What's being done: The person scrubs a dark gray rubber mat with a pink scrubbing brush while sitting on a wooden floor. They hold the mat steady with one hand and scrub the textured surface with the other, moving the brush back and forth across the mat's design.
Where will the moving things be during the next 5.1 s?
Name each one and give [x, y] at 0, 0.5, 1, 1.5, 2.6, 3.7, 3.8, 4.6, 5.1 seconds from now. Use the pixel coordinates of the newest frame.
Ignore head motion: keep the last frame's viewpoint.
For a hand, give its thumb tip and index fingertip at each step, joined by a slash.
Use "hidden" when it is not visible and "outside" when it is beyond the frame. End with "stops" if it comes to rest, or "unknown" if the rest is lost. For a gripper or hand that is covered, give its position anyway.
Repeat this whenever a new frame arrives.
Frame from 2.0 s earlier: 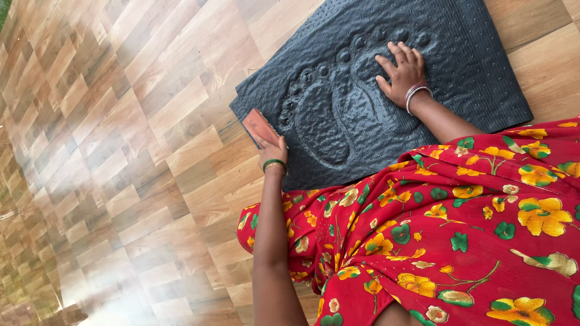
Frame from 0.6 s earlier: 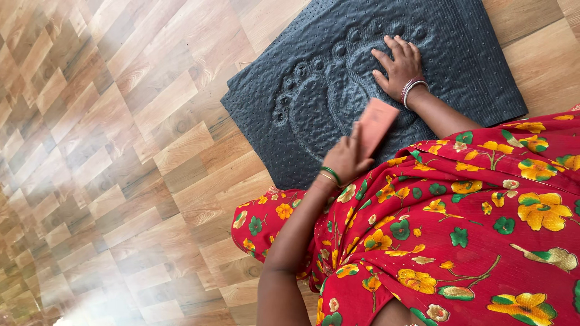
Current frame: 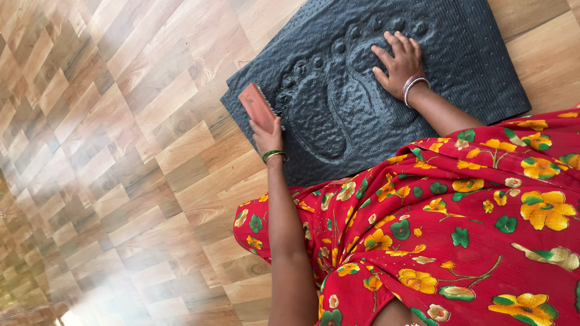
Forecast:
pink scrubbing brush: [258, 109] [380, 123] [259, 105] [339, 98] [262, 91] [237, 112] [238, 111] [240, 105] [337, 83]
left hand: [280, 118]/[249, 119] [364, 155]/[359, 112] [280, 117]/[248, 117] [333, 127]/[318, 95] [279, 110]/[251, 104] [256, 117]/[231, 126] [259, 117]/[233, 127] [259, 112]/[236, 112] [338, 114]/[326, 86]

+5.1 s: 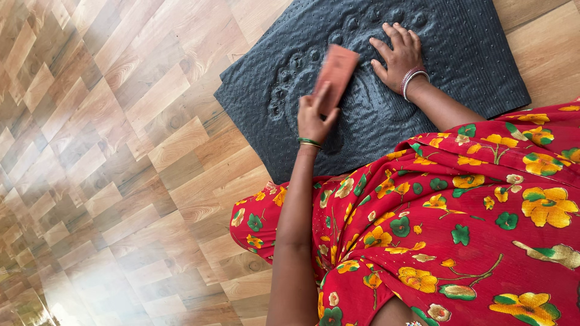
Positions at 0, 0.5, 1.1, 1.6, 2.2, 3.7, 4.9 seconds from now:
pink scrubbing brush: [333, 79] [245, 98] [344, 83] [245, 96] [315, 78] [285, 95] [340, 99]
left hand: [335, 110]/[323, 82] [265, 107]/[240, 103] [339, 120]/[332, 87] [269, 110]/[239, 103] [315, 113]/[300, 82] [303, 118]/[272, 111] [345, 131]/[319, 116]

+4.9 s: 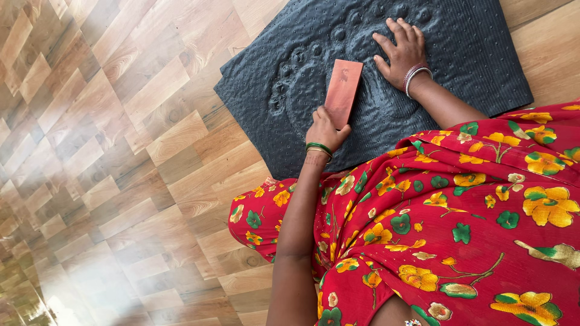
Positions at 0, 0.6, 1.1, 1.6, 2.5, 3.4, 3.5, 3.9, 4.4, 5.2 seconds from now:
pink scrubbing brush: [342, 94] [269, 102] [330, 98] [273, 101] [267, 94] [290, 78] [282, 81] [317, 92] [350, 84] [349, 71]
left hand: [346, 127]/[321, 111] [291, 122]/[263, 123] [332, 131]/[307, 116] [298, 121]/[272, 125] [284, 119]/[259, 118] [306, 104]/[281, 101] [298, 106]/[272, 105] [332, 119]/[308, 116] [343, 111]/[345, 116] [360, 114]/[338, 96]
right hand: [375, 56]/[378, 36] [376, 57]/[379, 37] [377, 58]/[379, 37] [377, 57]/[378, 37] [378, 57]/[379, 37] [378, 57]/[380, 37] [378, 56]/[380, 36] [377, 56]/[379, 36] [377, 51]/[380, 35] [341, 100]/[341, 60]

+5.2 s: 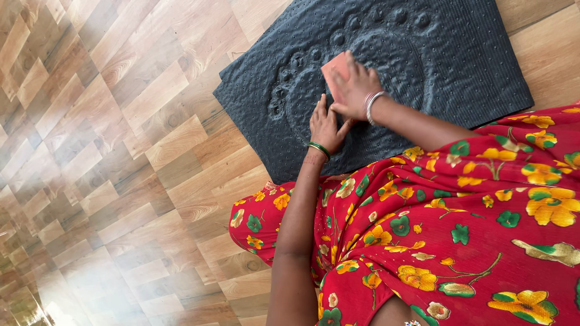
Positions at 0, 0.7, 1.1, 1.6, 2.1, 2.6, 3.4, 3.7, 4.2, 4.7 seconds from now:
pink scrubbing brush: [342, 80] [379, 35] [396, 30] [335, 107] [413, 30] [365, 109] [374, 79] [380, 65] [427, 21] [360, 87]
left hand: [353, 121]/[332, 104] [346, 128]/[336, 101] [345, 125]/[334, 99] [313, 107]/[288, 90] stops
right hand: [335, 107]/[333, 69] [373, 64]/[367, 29] [389, 50]/[394, 18] [323, 118]/[318, 107] [400, 51]/[404, 20] [364, 125]/[342, 108] [369, 97]/[354, 79] [373, 80]/[366, 58] [413, 41]/[422, 11] [355, 103]/[341, 87]

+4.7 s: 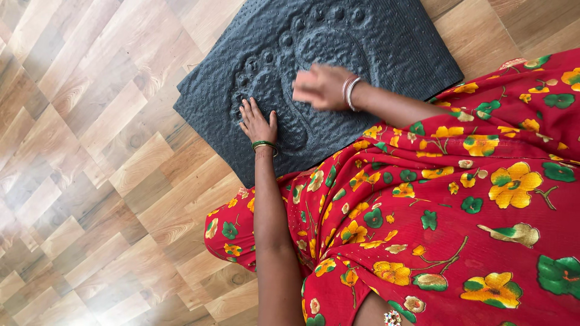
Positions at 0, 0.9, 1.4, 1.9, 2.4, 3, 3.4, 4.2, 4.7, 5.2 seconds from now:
pink scrubbing brush: [314, 88] [316, 74] [376, 10] [340, 24] [298, 82] [389, 5] [303, 59] [343, 8] [330, 13] [336, 9]
right hand: [311, 104]/[296, 89] [315, 89]/[297, 71] [365, 23]/outside [338, 43]/[344, 6] [312, 100]/[289, 80] [377, 5]/[393, 7] [311, 79]/[300, 58] [342, 31]/[350, 9] [334, 37]/[336, 10] [339, 37]/[341, 10]

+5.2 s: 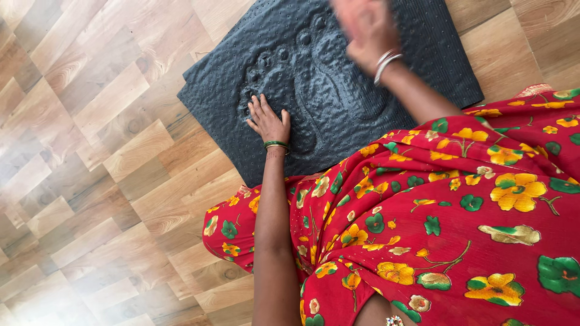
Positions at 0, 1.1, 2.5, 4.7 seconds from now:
pink scrubbing brush: [353, 13] [311, 26] [325, 28] hidden
right hand: [354, 41]/[358, 14] [325, 59]/[313, 31] [333, 61]/[326, 28] [392, 11]/[402, 11]

